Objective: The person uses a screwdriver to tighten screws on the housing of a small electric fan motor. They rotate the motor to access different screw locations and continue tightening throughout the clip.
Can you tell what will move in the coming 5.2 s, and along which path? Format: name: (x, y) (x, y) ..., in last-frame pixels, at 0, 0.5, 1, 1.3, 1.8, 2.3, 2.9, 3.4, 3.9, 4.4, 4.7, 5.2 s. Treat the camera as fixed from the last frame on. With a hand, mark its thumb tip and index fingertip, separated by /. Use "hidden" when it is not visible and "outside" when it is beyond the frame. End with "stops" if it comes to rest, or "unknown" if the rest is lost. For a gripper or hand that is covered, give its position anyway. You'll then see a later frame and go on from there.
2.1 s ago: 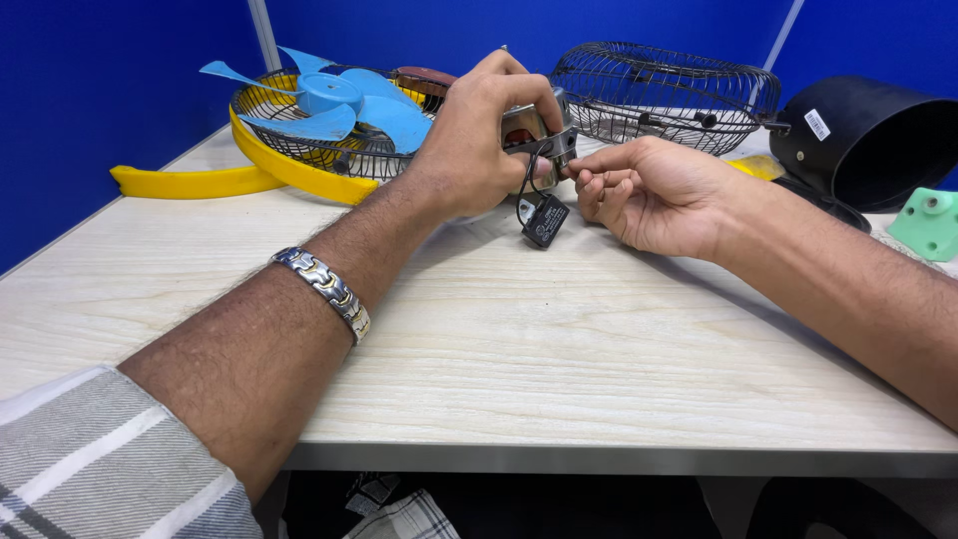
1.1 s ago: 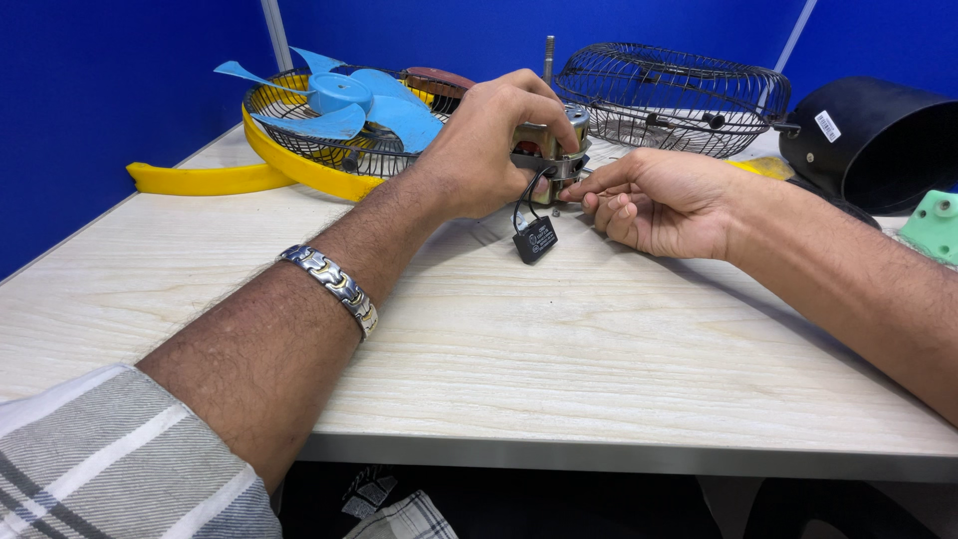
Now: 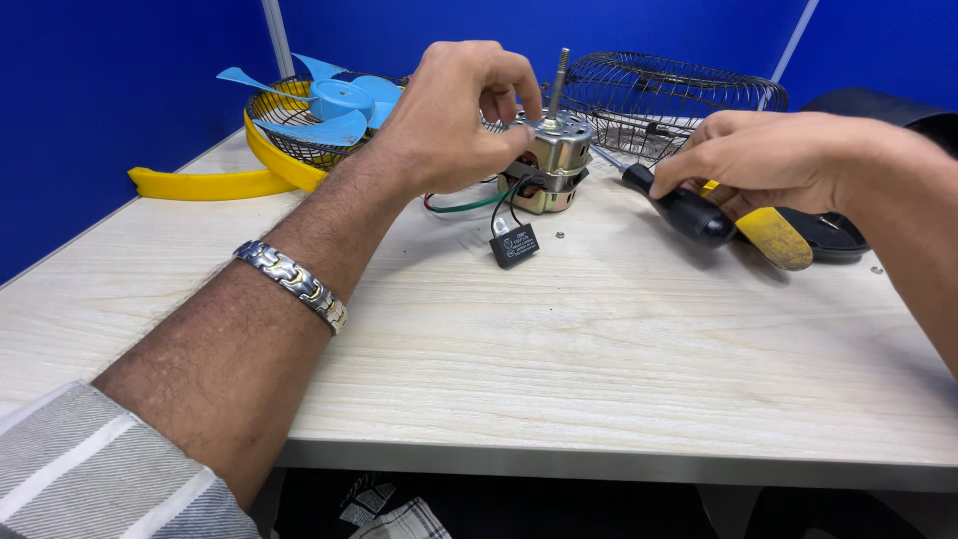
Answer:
black-handled screwdriver: (656, 187) (672, 122) (610, 179) (602, 180) (617, 166) (606, 166) (606, 165) (614, 144) (583, 158) (586, 154) (585, 158) (584, 164)
left hand: (516, 129)/(524, 119) (547, 212)/(515, 183) (512, 192)/(499, 178) (534, 156)/(481, 168) (601, 186)/(591, 213) (550, 179)/(556, 203) (530, 194)/(533, 212) (528, 203)/(531, 215) (526, 190)/(534, 216) (531, 186)/(542, 211) (534, 183)/(542, 210) (532, 188)/(546, 203)
right hand: (651, 177)/(680, 176) (612, 171)/(651, 170) (566, 245)/(575, 235) (564, 240)/(569, 235) (587, 192)/(587, 201) (569, 197)/(570, 198) (562, 205)/(574, 207) (565, 181)/(565, 174) (555, 204)/(539, 180) (553, 197)/(541, 180) (551, 190)/(547, 178) (550, 200)/(542, 175)

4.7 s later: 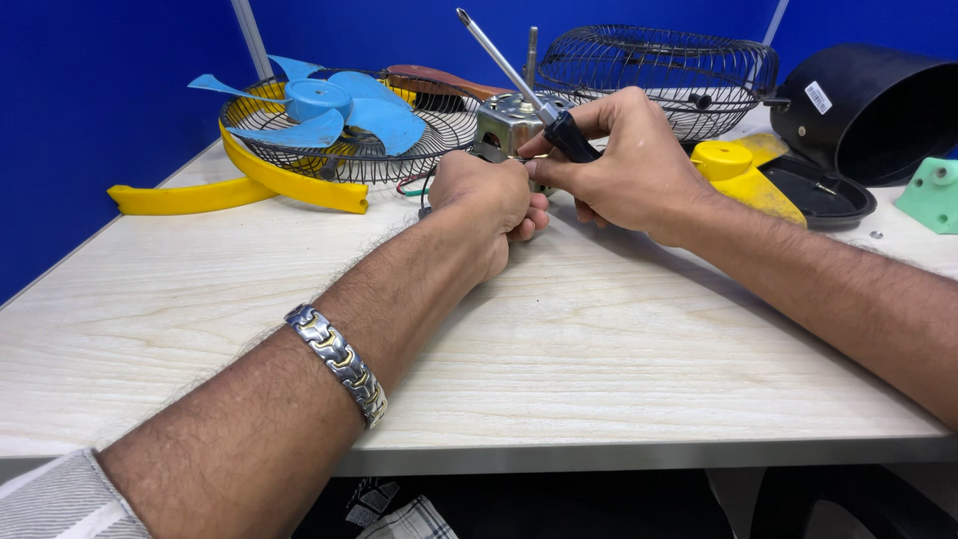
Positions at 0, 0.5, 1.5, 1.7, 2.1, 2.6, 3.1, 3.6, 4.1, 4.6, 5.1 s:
metal fan motor with wired capacitor: (515, 138) (514, 134) (529, 142) stops
black-handled screwdriver: (566, 133) (566, 140) outside (649, 8) outside (572, 21) outside outside outside outside outside
left hand: (516, 163)/(527, 192) (514, 169)/(530, 184) (495, 183)/(524, 186) (494, 183)/(525, 186) (490, 181)/(521, 187) (513, 165)/(526, 185) (514, 167)/(525, 180) (517, 168)/(526, 178) (518, 176)/(527, 183) stops
right hand: (532, 170)/(528, 158) (532, 181)/(523, 155) outside outside/(619, 20) outside/(569, 11) outside/(550, 36) outside/(568, 5) (567, 18)/(568, 14) outside/(591, 4) outside/(572, 12) outside/(536, 12)

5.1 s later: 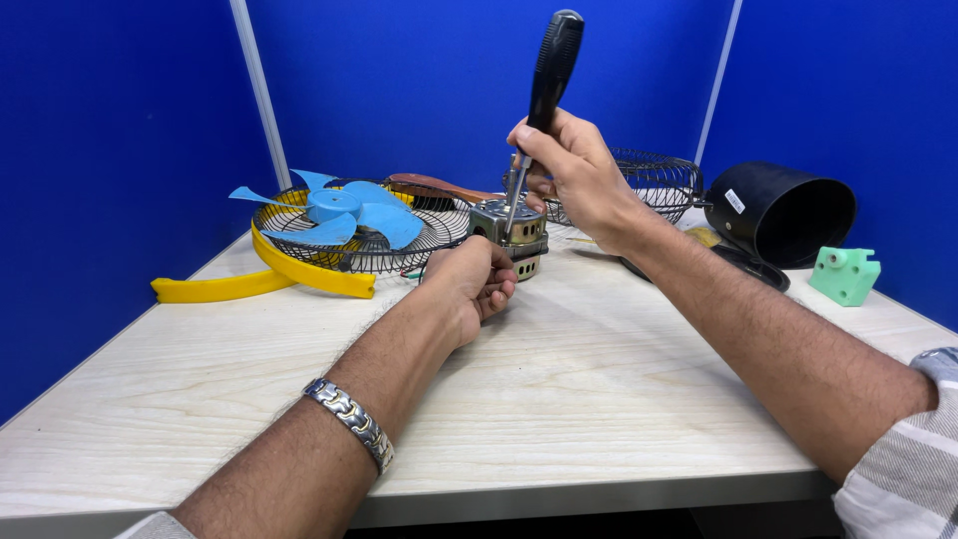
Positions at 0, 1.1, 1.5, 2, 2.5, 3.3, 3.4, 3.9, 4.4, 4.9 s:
black-handled screwdriver: (539, 123) (516, 124) (516, 123) (533, 135) (543, 142) (549, 148) (552, 147) (544, 150) (531, 152) (545, 145)
right hand: (518, 124)/(510, 143) (515, 115)/(498, 140) (515, 121)/(503, 134) (501, 135)/(510, 143) (505, 144)/(520, 168) (526, 133)/(519, 166) (538, 130)/(522, 162) (510, 154)/(516, 176) (519, 141)/(512, 180) (518, 140)/(516, 149)

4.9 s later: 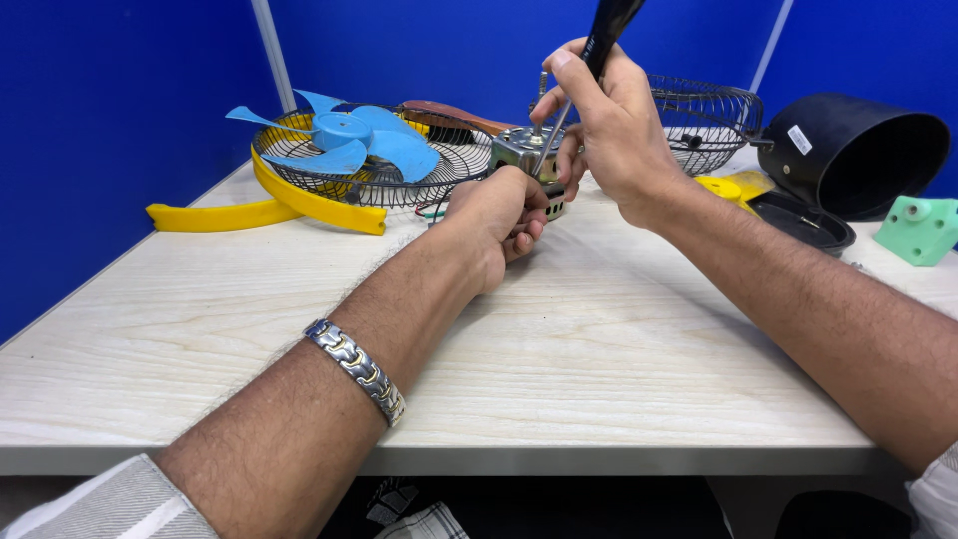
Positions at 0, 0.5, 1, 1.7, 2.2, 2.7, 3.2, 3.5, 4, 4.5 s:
black-handled screwdriver: (588, 63) (584, 63) (579, 61) (549, 63) (561, 62) (554, 63) (548, 58) (551, 62) (581, 63) (592, 68)
right hand: (558, 55)/(552, 70) (555, 67)/(554, 77) (557, 67)/(562, 61) (514, 74)/(527, 92) (538, 97)/(535, 81) (516, 107)/(533, 127) (537, 124)/(524, 120) (522, 133)/(546, 129) (537, 109)/(529, 121) (538, 108)/(532, 131)

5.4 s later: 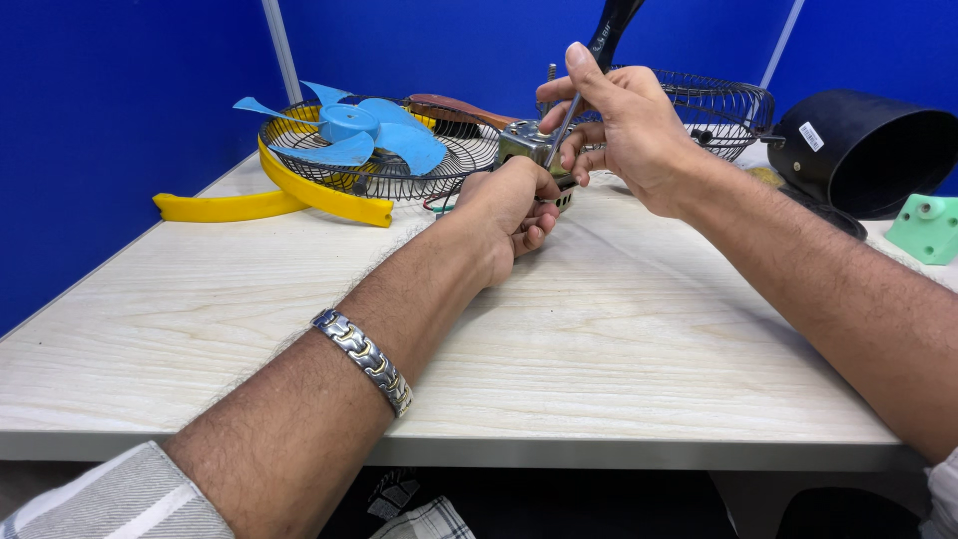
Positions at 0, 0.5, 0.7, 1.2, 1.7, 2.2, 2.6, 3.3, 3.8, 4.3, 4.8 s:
right hand: (574, 47)/(541, 103) (620, 29)/(565, 90) (595, 34)/(569, 75) (609, 32)/(564, 69) (560, 51)/(569, 75) (605, 33)/(581, 41) (568, 48)/(597, 50) (576, 57)/(619, 54) (576, 46)/(595, 52) (593, 39)/(581, 35) (587, 38)/(581, 34)

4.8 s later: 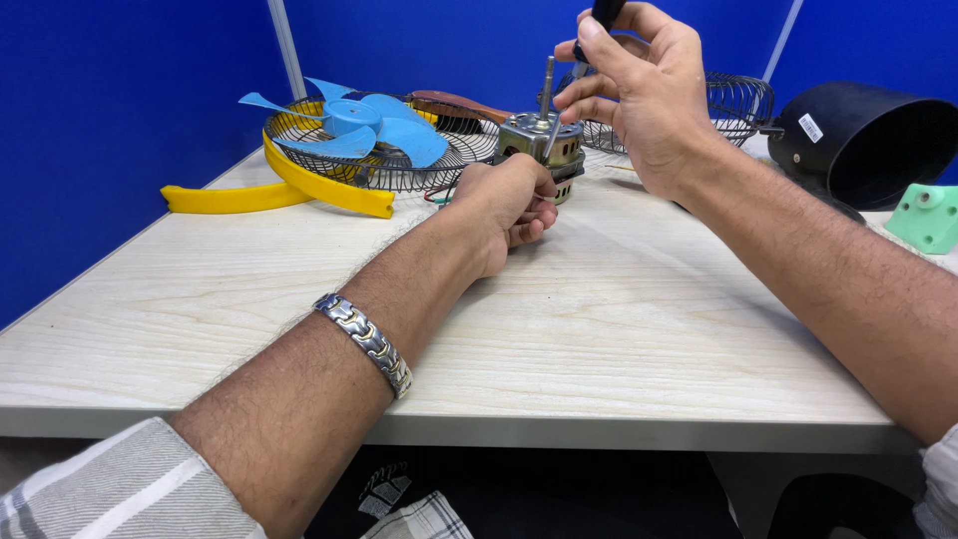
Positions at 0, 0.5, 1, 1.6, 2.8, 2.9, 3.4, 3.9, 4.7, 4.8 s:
black-handled screwdriver: (590, 43) (589, 44) (584, 39) (568, 47) (587, 48) (584, 47) (576, 53) (536, 31) (554, 47) (549, 45)
left hand: (545, 192)/(548, 198) (548, 192)/(548, 199) (551, 184)/(546, 199) (490, 162)/(511, 179) (496, 164)/(512, 185) stops
right hand: (584, 28)/(578, 25) (559, 50)/(581, 33) (572, 35)/(590, 38) (562, 36)/(557, 50) (586, 24)/(577, 39) (584, 23)/(578, 42) (568, 26)/(561, 44) (510, 45)/(530, 56) (513, 39)/(561, 24) (510, 41)/(535, 35)

